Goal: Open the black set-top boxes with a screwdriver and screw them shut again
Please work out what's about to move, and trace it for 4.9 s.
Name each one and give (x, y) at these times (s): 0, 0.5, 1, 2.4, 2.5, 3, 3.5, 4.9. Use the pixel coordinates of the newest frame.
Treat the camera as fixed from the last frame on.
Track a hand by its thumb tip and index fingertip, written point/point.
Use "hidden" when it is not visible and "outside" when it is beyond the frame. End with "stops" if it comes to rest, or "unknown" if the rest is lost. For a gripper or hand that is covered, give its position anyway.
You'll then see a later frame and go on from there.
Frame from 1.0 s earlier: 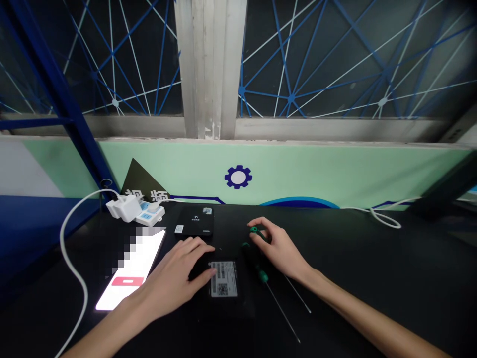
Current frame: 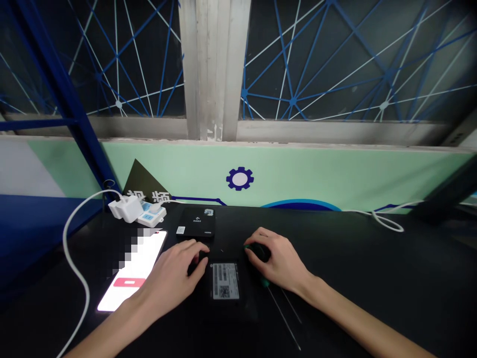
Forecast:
green-and-black screwdriver: (277, 281) (281, 292) stops
black set-top box casing with barcode label: (225, 283) (225, 283) (225, 283) (232, 269) (233, 264) (222, 236) (211, 228) (210, 229)
left hand: (205, 257)/(210, 255) (202, 255)/(206, 256) (197, 256)/(205, 255) (196, 249)/(194, 257) (197, 250)/(193, 262) (195, 262)/(186, 278) (195, 265)/(192, 280) (195, 268)/(191, 280)
right hand: (250, 248)/(246, 248) (255, 254)/(258, 254) (251, 253)/(248, 246) (250, 305)/(260, 273) (248, 296)/(261, 268) (227, 259)/(246, 243) (216, 251)/(233, 235) (245, 275)/(242, 274)

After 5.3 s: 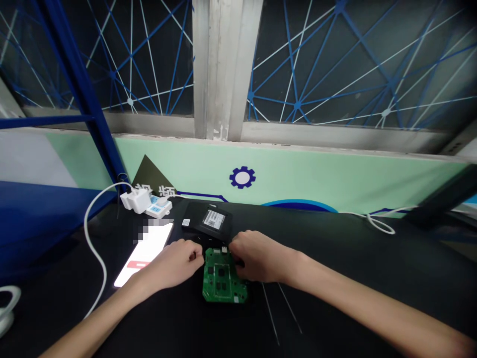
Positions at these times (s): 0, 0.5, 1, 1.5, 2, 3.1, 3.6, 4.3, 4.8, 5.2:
green circuit board: (225, 276) (228, 276) (251, 252) (253, 250) (245, 259) (226, 275) (226, 278) stops
left hand: (200, 256)/(190, 268) (198, 259)/(194, 274) stops
right hand: (243, 266)/(245, 268) (246, 271)/(243, 268) (252, 249)/(252, 252) (250, 249)/(253, 250) (248, 257)/(249, 260) (241, 267)/(240, 265) (243, 267)/(241, 267) (244, 247)/(239, 240) (212, 241)/(216, 207) (211, 241)/(214, 210)

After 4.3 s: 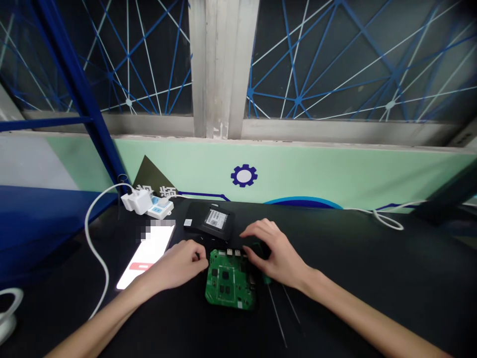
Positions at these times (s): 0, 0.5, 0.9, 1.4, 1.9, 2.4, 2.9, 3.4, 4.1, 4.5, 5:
black set-top box casing with barcode label: (216, 222) (215, 222) (216, 221) (236, 245) (235, 276) stops
left hand: (205, 263)/(200, 274) (203, 262)/(199, 274) (204, 263)/(199, 274) (203, 264)/(198, 274) (203, 247)/(201, 255) (211, 248)/(211, 252) (211, 248)/(208, 253) (212, 256)/(210, 250) (220, 297)/(209, 249) (219, 299)/(210, 247) (220, 300)/(213, 245)
right hand: (248, 246)/(242, 240) (214, 241)/(218, 206) (214, 242)/(216, 209) (244, 271)/(235, 231) (250, 317)/(232, 260) (244, 322)/(229, 265) (244, 320)/(229, 264) (246, 316)/(228, 262) (247, 323)/(230, 265) stops

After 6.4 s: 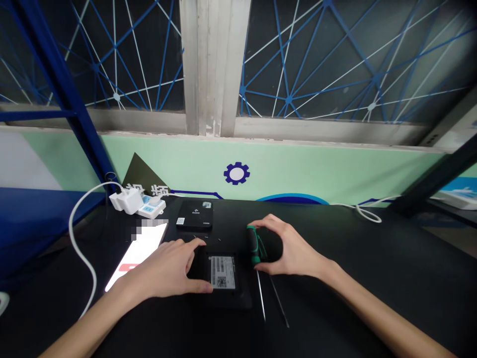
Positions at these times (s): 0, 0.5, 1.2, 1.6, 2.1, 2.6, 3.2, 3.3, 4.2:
green-and-black screwdriver: (256, 261) (260, 229) (250, 233) (248, 234) (247, 232) (247, 233) (244, 239) stops
left hand: (214, 288)/(206, 245) (213, 289)/(205, 245) (213, 285)/(204, 247) (215, 285)/(204, 248) (213, 288)/(203, 246) (204, 254)/(183, 269) (198, 253)/(183, 268) (197, 253)/(184, 268) (207, 247)/(189, 266)
right hand: (259, 264)/(250, 229) (262, 227)/(277, 208) (255, 231)/(269, 225) (253, 233)/(264, 227) (253, 233)/(263, 227) (254, 232)/(262, 227) (251, 234)/(258, 233) stops

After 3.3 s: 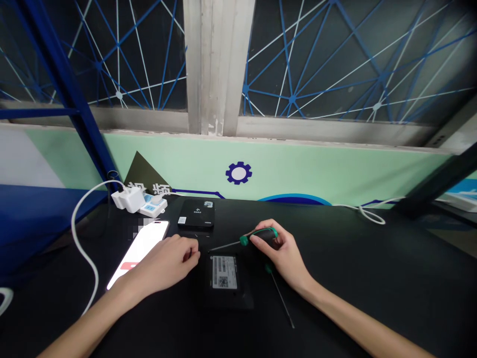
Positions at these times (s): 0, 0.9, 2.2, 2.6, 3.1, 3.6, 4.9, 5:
green-and-black screwdriver: (244, 240) (245, 241) (242, 234) (239, 235) (249, 232) (262, 235) (256, 233) (254, 232)
black set-top box casing with barcode label: (224, 275) (224, 275) (224, 275) (224, 275) (217, 270) stops
left hand: (199, 252)/(186, 267) (208, 247)/(190, 265) (209, 249)/(191, 263) (213, 253)/(191, 265) (208, 247)/(183, 264) (202, 246)/(181, 257) (206, 247)/(184, 261) (206, 248)/(185, 262)
right hand: (252, 236)/(258, 234) (251, 234)/(258, 235) (247, 234)/(251, 232) (245, 236)/(247, 232) (257, 226)/(259, 231) (269, 223)/(274, 230) (263, 222)/(268, 229) (261, 224)/(266, 229)

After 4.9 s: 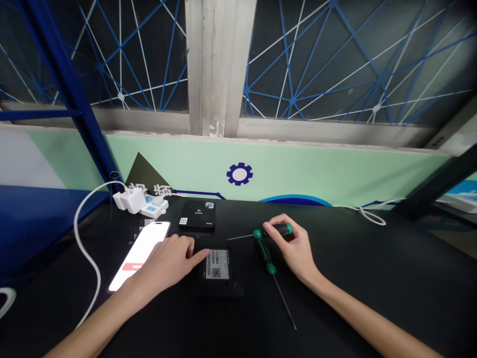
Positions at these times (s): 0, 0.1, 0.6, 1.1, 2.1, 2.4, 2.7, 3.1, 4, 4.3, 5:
green-and-black screwdriver: (258, 234) (256, 233) (242, 232) (228, 237) (256, 233) (258, 241) (257, 248) (256, 252) (255, 243) (254, 236) (252, 231)
left hand: (208, 248)/(186, 261) (208, 249)/(186, 263) (210, 252)/(184, 269) (209, 252)/(186, 271) (208, 244)/(201, 242) (212, 250)/(203, 244) (213, 255)/(203, 245) (213, 255)/(203, 246) (214, 260)/(201, 248) (213, 257)/(213, 246) (211, 248)/(212, 244)
right hand: (265, 223)/(270, 230) (263, 225)/(268, 229) (255, 234)/(252, 232) (243, 243)/(237, 234) (271, 220)/(268, 217) (269, 225)/(265, 223) (266, 229)/(262, 228) (263, 232)/(260, 231) (266, 226)/(263, 225) (270, 223)/(268, 218) (259, 218)/(257, 200)

